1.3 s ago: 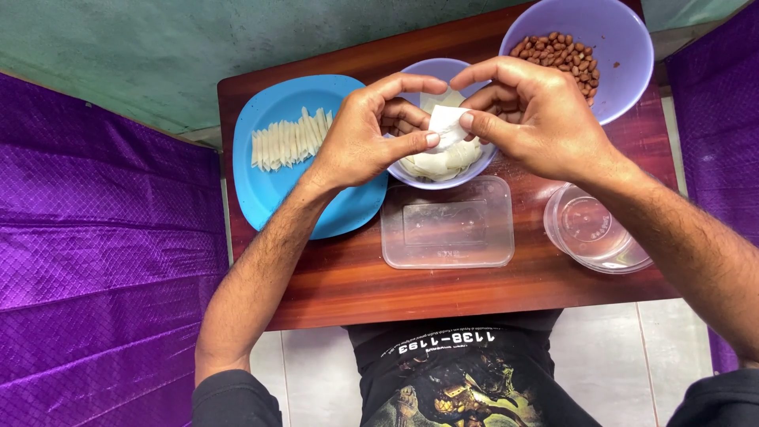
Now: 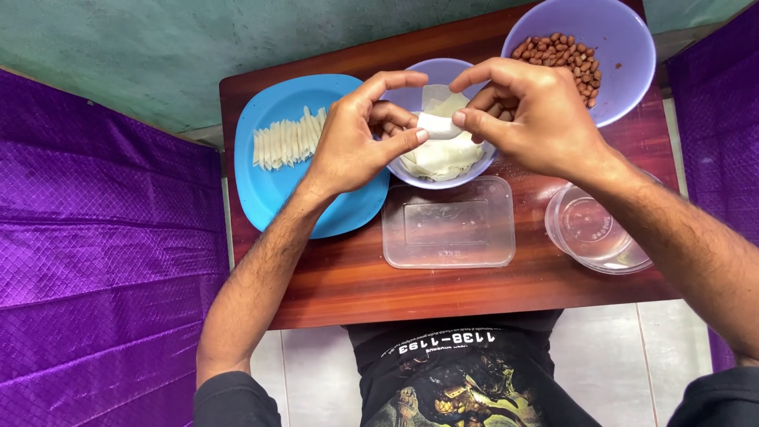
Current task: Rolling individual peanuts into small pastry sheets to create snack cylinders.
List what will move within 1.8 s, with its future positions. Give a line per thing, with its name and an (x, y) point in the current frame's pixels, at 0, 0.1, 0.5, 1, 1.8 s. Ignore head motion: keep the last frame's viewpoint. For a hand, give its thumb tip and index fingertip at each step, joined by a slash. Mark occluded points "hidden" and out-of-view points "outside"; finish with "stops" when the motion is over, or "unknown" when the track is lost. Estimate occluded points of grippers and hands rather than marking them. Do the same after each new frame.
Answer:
small white pastry sheet: (438, 126) (436, 133) (411, 128) (403, 127) (438, 124)
left hand: (429, 136)/(426, 83) (428, 134)/(427, 82) (411, 124)/(416, 78) (400, 122)/(403, 79) (432, 130)/(426, 129)
right hand: (452, 120)/(453, 93) (451, 119)/(450, 95) (458, 121)/(446, 104) (433, 134)/(430, 126) (445, 126)/(448, 132)

